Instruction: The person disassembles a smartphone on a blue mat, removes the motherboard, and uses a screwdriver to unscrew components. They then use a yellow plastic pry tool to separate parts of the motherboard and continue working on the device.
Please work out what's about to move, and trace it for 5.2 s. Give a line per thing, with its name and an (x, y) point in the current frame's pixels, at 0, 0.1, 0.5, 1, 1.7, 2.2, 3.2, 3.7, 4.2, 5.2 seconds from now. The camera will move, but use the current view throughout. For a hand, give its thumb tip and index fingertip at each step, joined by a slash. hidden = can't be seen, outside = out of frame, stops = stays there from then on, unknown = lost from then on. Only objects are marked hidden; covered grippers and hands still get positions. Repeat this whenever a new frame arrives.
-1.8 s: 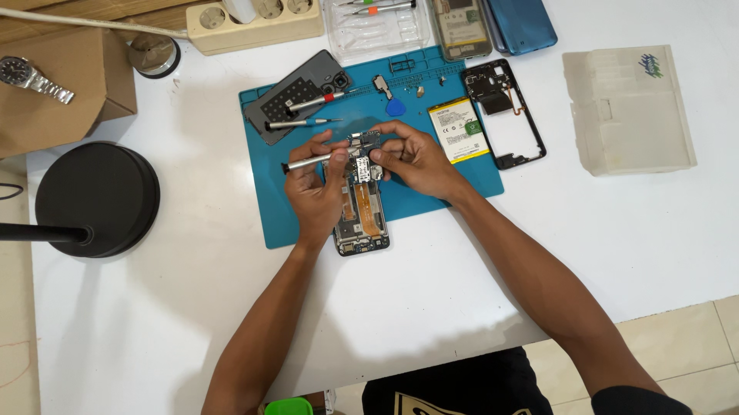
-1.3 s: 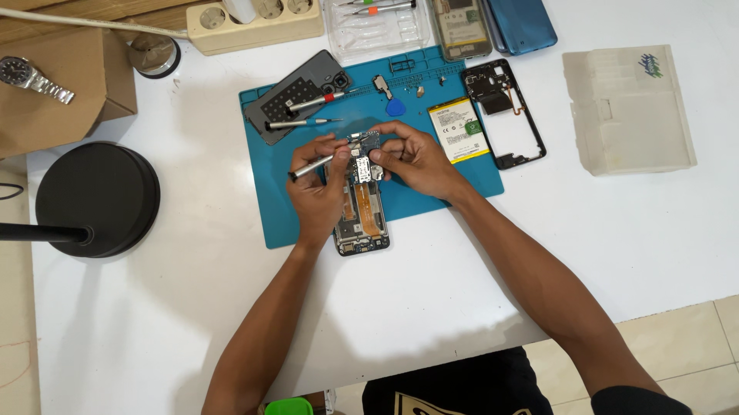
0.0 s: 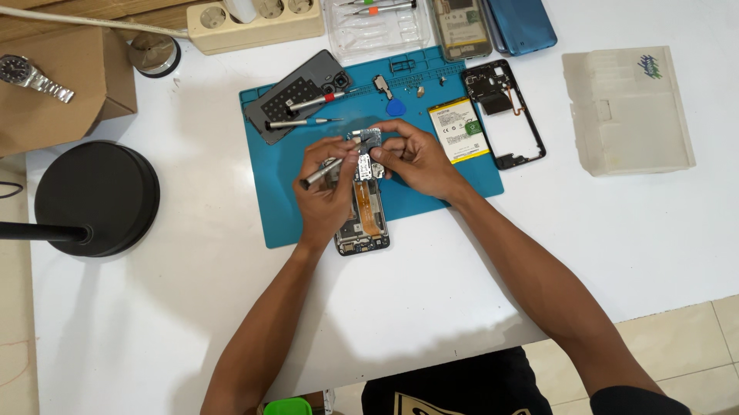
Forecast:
phone motherboard: (366, 153) (366, 153) (369, 143) (370, 139) (366, 140) (366, 137) (364, 139) (337, 155) (348, 157) (373, 139)
silver screwdriver with yellow band: (327, 168) (323, 170) (297, 171) (340, 166) (286, 157) (282, 186) (278, 175) stops
left hand: (355, 160)/(348, 154) (351, 160)/(344, 153) (320, 157)/(322, 150) (363, 155)/(354, 153) (285, 155)/(285, 161) (292, 184)/(268, 182) (355, 159)/(342, 148) (337, 152)/(343, 156) (345, 163)/(344, 162) (362, 192)/(337, 158)
right hand: (372, 155)/(365, 132) (372, 154)/(365, 133) (377, 146)/(380, 124) (378, 139)/(381, 126) (376, 142)/(373, 128) (377, 141)/(375, 125) (375, 152)/(373, 122) (366, 171)/(361, 151) (365, 163)/(360, 140) (372, 148)/(380, 134)

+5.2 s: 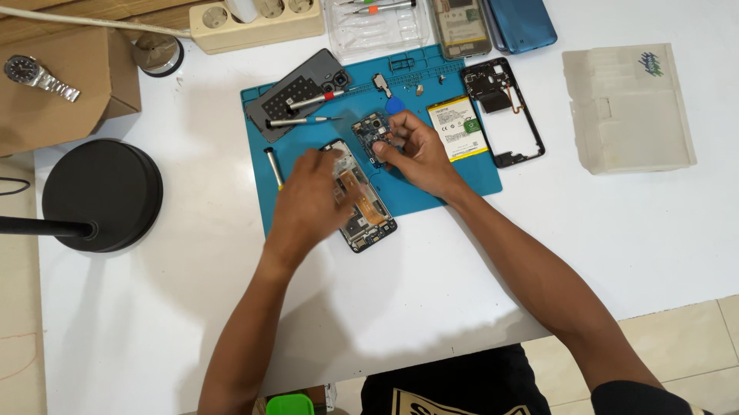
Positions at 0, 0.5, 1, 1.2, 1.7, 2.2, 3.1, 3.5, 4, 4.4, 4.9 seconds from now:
phone motherboard: (374, 137) (377, 137) (378, 142) (380, 153) (377, 157) (375, 159) (374, 160) stops
silver screwdriver with yellow band: (277, 175) (277, 175) (277, 175) (277, 175) (281, 180) (292, 166) (345, 193) (322, 174) (321, 177) (347, 184) (357, 183)
open phone chassis with orange flex cables: (357, 196) (334, 183) (333, 182) (350, 209) (329, 192) stops
left hand: (363, 190)/(338, 156) (370, 209)/(358, 185) (376, 190)/(371, 190) (353, 151)/(344, 158) (288, 170)/(264, 170) (295, 147)/(298, 147) (345, 179)/(345, 169) (321, 169)/(316, 155) (316, 171)/(315, 155) (344, 185)/(346, 169) (350, 187)/(353, 167)
right hand: (373, 146)/(381, 132) (378, 142)/(385, 107) (379, 141)/(389, 116) (378, 147)/(389, 127) (375, 152)/(380, 130) (375, 205)/(366, 137) (368, 182)/(367, 140) (367, 183)/(368, 140) (364, 182)/(366, 140) (362, 179)/(366, 140) (367, 181)/(361, 149)

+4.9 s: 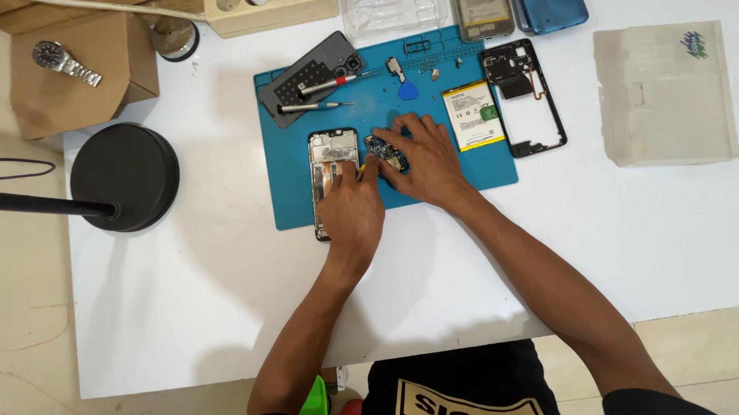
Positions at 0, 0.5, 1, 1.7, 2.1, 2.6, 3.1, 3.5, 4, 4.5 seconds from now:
right hand: (381, 168)/(376, 135) (382, 167)/(376, 136) (384, 166)/(378, 136) (388, 165)/(382, 133) (392, 165)/(384, 132) stops

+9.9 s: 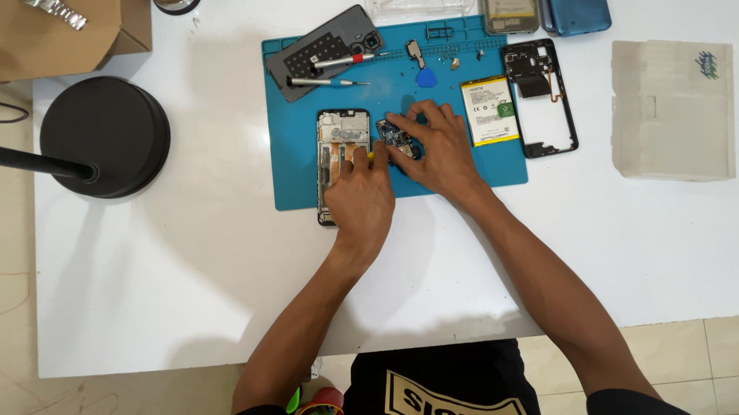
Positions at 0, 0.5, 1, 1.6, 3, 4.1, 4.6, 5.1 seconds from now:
silver screwdriver with yellow band: (371, 158) (372, 156) (362, 162) (353, 160) hidden hidden hidden hidden
right hand: (390, 153)/(391, 119) (391, 152)/(390, 118) (390, 158)/(396, 109) (385, 164)/(391, 140) (386, 167)/(396, 121) stops

